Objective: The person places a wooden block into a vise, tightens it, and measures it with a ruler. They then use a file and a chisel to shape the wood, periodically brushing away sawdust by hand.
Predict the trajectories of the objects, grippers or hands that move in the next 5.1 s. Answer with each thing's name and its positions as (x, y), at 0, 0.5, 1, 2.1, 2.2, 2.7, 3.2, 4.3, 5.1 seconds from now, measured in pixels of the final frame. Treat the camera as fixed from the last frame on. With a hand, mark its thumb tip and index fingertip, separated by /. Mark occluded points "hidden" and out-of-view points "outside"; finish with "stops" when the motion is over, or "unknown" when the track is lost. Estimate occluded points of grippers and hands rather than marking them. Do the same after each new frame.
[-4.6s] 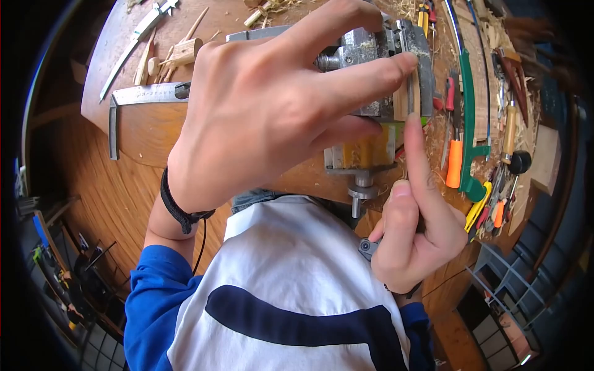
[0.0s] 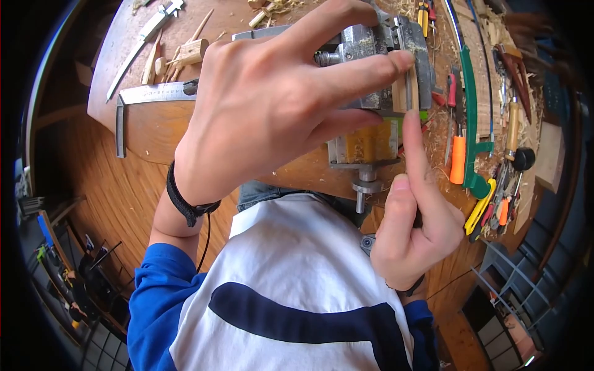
thin metal needle file: (409, 100) (409, 95) (409, 120) (409, 108) (409, 95) (409, 123) (409, 90) (409, 105) (409, 95)
right hand: (408, 186)/(410, 117) (408, 187)/(406, 117) (405, 202)/(412, 136) (407, 194)/(409, 125) (409, 184)/(406, 115) (405, 207)/(407, 144) (410, 178)/(404, 110) (409, 192)/(407, 125) (409, 184)/(404, 118)

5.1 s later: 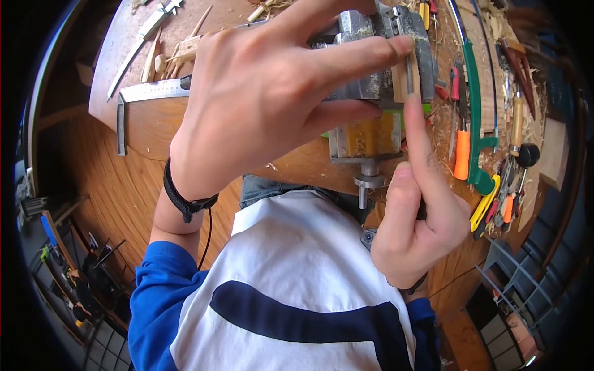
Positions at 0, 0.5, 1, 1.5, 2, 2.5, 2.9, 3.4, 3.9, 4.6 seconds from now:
thin metal needle file: (410, 84) (412, 111) (411, 102) (411, 82) (411, 112) (411, 87) (412, 115) (411, 81) (412, 111) (411, 118)
right hand: (412, 177)/(406, 109) (413, 203)/(407, 133) (411, 193)/(405, 126) (412, 177)/(406, 106) (410, 200)/(410, 133) (411, 179)/(408, 108) (403, 207)/(410, 133) (412, 172)/(407, 102) (413, 196)/(413, 127) (400, 210)/(407, 136)

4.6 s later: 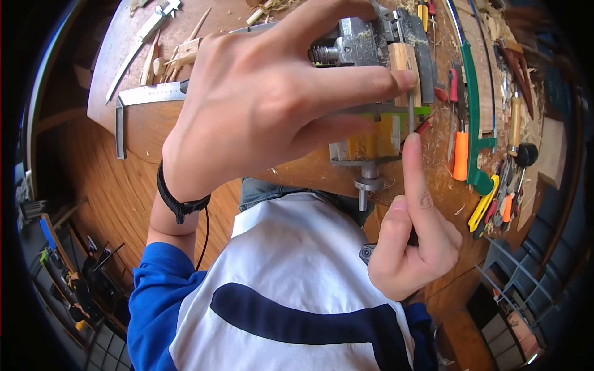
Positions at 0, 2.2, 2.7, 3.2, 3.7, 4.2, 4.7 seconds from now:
thin metal needle file: (411, 122) (411, 82) (412, 120) (411, 87) (412, 124) (411, 94) (412, 106)
right hand: (400, 212)/(407, 139) (413, 174)/(409, 102) (402, 207)/(412, 136) (411, 176)/(410, 108) (399, 213)/(409, 141) (409, 186)/(406, 121) (408, 192)/(410, 125)

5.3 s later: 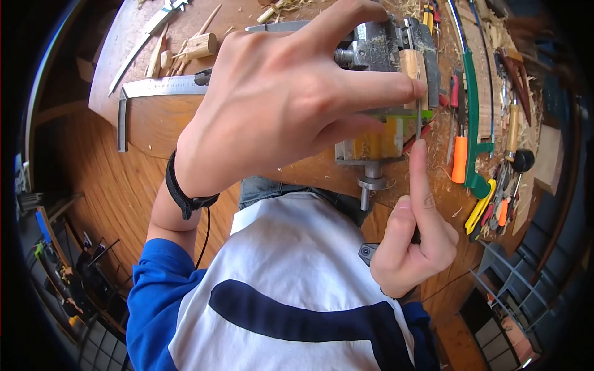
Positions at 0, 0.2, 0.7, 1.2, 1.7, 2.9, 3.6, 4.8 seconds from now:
thin metal needle file: (419, 128) (419, 110) (418, 130) (419, 88) (418, 126) (419, 85) (419, 90) (420, 100)
left hand: (386, 103)/(440, 45) (377, 105)/(427, 52) unknown
right hand: (404, 209)/(416, 143) (412, 192)/(417, 127) (410, 206)/(417, 144) (417, 172)/(415, 109) (406, 209)/(416, 142) (418, 170)/(416, 104) (417, 175)/(417, 107) (414, 183)/(417, 114)

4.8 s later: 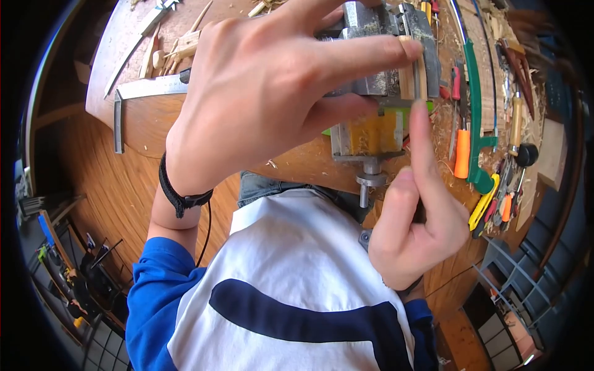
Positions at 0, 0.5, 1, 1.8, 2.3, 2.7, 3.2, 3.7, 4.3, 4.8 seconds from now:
thin metal needle file: (418, 90) (417, 116) (417, 122) (417, 99) (418, 117) (416, 102) (416, 81) (415, 73) (415, 75) (417, 70)
left hand: (368, 85)/(420, 52) (377, 95)/(435, 65) (381, 95)/(438, 71) (364, 84)/(414, 57) (347, 97)/(403, 59) (379, 77)/(431, 52) (366, 84)/(422, 49) (355, 74)/(399, 32) (379, 91)/(440, 46) (368, 86)/(421, 42)
right hand: (412, 180)/(415, 106) (404, 202)/(414, 131) (407, 210)/(413, 139) (411, 185)/(414, 116) (402, 205)/(412, 132) (411, 188)/(411, 120) (411, 173)/(412, 102) (411, 168)/(413, 95) (411, 167)/(413, 96) (411, 164)/(412, 90)

